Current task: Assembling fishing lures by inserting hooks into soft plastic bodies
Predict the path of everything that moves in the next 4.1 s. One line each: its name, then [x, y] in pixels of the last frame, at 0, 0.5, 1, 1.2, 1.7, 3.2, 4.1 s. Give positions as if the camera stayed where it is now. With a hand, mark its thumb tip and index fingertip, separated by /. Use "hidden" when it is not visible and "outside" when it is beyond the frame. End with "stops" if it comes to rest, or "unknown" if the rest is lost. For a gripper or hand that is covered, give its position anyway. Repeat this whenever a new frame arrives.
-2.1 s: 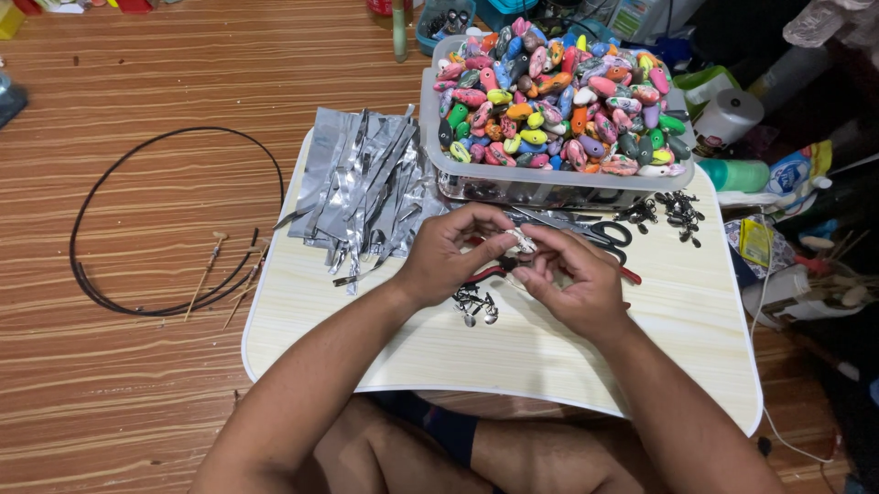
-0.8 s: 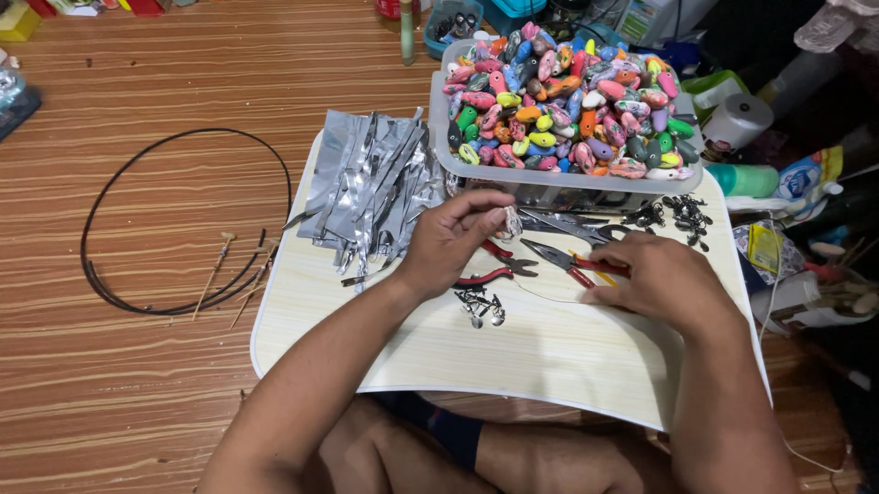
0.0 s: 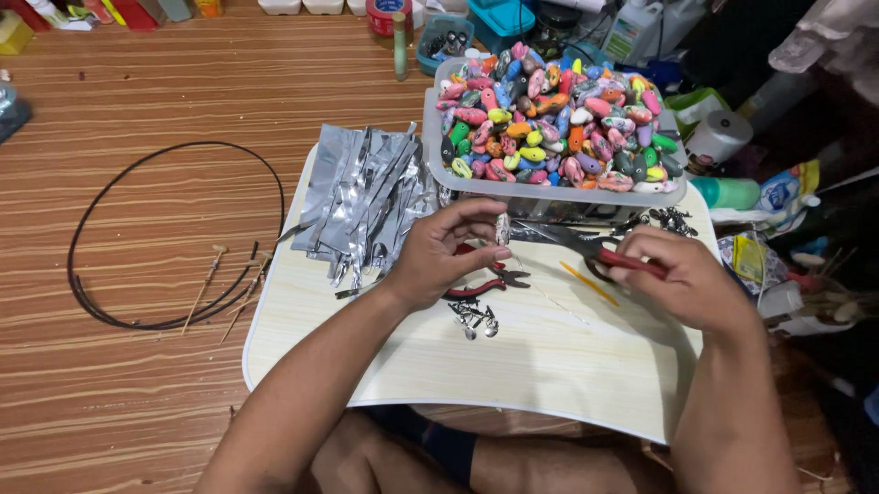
white patterned soft lure body: [503, 229] [500, 224] [505, 232] [507, 238] [508, 240] [526, 259] [519, 248]
red-handled long-nose pliers: [602, 255] [575, 264] [556, 266] [552, 265] [551, 267] [559, 278] [555, 262]
left hand: [501, 261]/[502, 211] [507, 252]/[500, 211] [508, 262]/[503, 213] [507, 267]/[504, 220] [506, 266]/[506, 223] [526, 301]/[534, 230] [509, 257]/[506, 237]
right hand: [615, 278]/[629, 283] [561, 283]/[580, 274] [560, 280]/[540, 262] [561, 281]/[539, 261] [556, 282]/[538, 263] [561, 289]/[565, 288] [574, 284]/[575, 259]

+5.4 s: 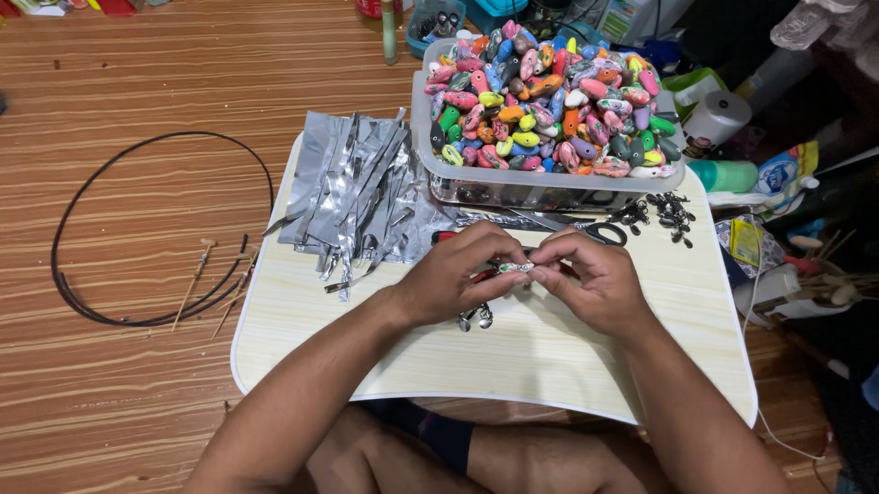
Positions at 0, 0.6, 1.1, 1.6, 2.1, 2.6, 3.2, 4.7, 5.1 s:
white patterned soft lure body: [515, 268] [527, 256] [528, 254] [532, 254] [524, 253] [518, 252] [517, 249] [532, 282] [523, 288]
left hand: [519, 278]/[521, 259] [515, 268]/[513, 250] [516, 263]/[517, 244] [516, 260]/[518, 243] [517, 260]/[513, 243] [514, 256]/[510, 239] [508, 250]/[506, 234] [521, 284]/[522, 270] [522, 295]/[519, 284]
right hand: [535, 274]/[535, 264] [542, 268]/[544, 251] [548, 264]/[542, 241] [543, 267]/[541, 243] [522, 269]/[526, 245] [528, 267]/[529, 248] [533, 266]/[535, 251] [559, 243]/[562, 229] [557, 287]/[554, 278]

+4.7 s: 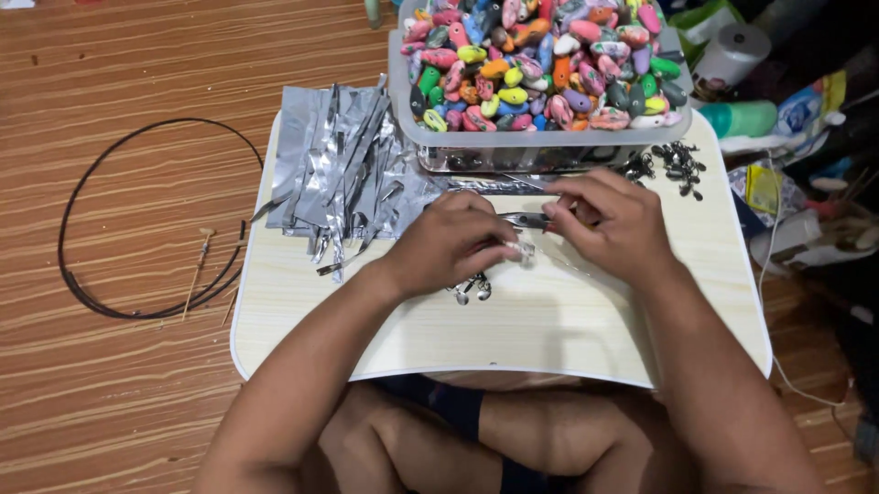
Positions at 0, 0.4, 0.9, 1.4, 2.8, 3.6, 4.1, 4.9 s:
white patterned soft lure body: [521, 251] [512, 258] [502, 261] stops
left hand: [509, 254]/[510, 239] [512, 265]/[509, 254] [480, 262]/[479, 250] [480, 297]/[480, 289] [472, 283]/[474, 273] [498, 251]/[493, 252] [502, 235]/[499, 222] [491, 188]/[482, 158]
right hand: [548, 208]/[550, 193] [550, 254]/[546, 245] [549, 263]/[550, 254] [546, 258]/[550, 260] [532, 230]/[543, 232] [578, 184]/[573, 180] [513, 243]/[511, 235] [554, 170]/[526, 156]

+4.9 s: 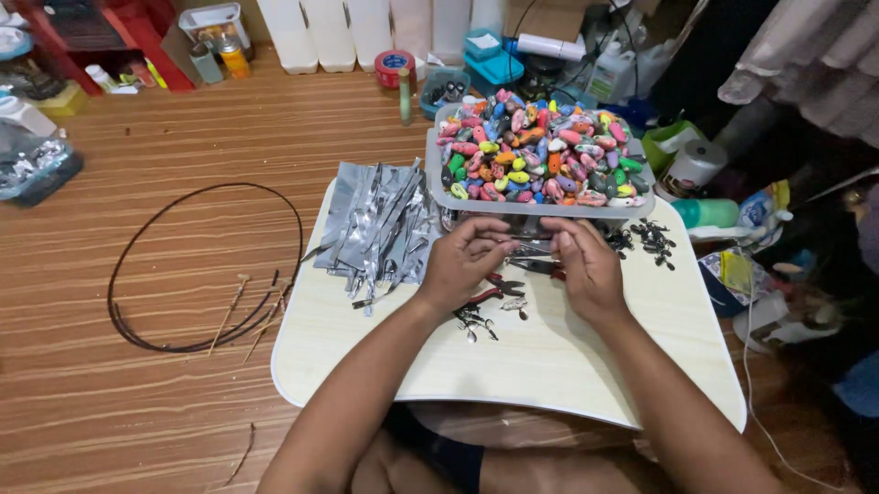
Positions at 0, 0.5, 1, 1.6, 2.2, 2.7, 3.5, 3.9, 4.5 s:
thin clear fishing line: [530, 239] [528, 240] [518, 241] [513, 244] [513, 245] [516, 249] [520, 256] [521, 261] [526, 254]
left hand: [512, 247]/[506, 224] [503, 247]/[511, 234] [493, 243]/[507, 231] [494, 239]/[505, 229] [497, 239]/[506, 226] [517, 269]/[517, 231] [509, 254]/[510, 257] [512, 263]/[513, 264] [524, 268]/[524, 259]
right hand: [565, 236]/[542, 224] [561, 240]/[545, 230] [561, 248]/[542, 246] [565, 260]/[546, 262] [561, 263]/[542, 265] [525, 262]/[513, 255] [527, 261]/[529, 254] [524, 271]/[525, 262] [529, 264]/[530, 254]

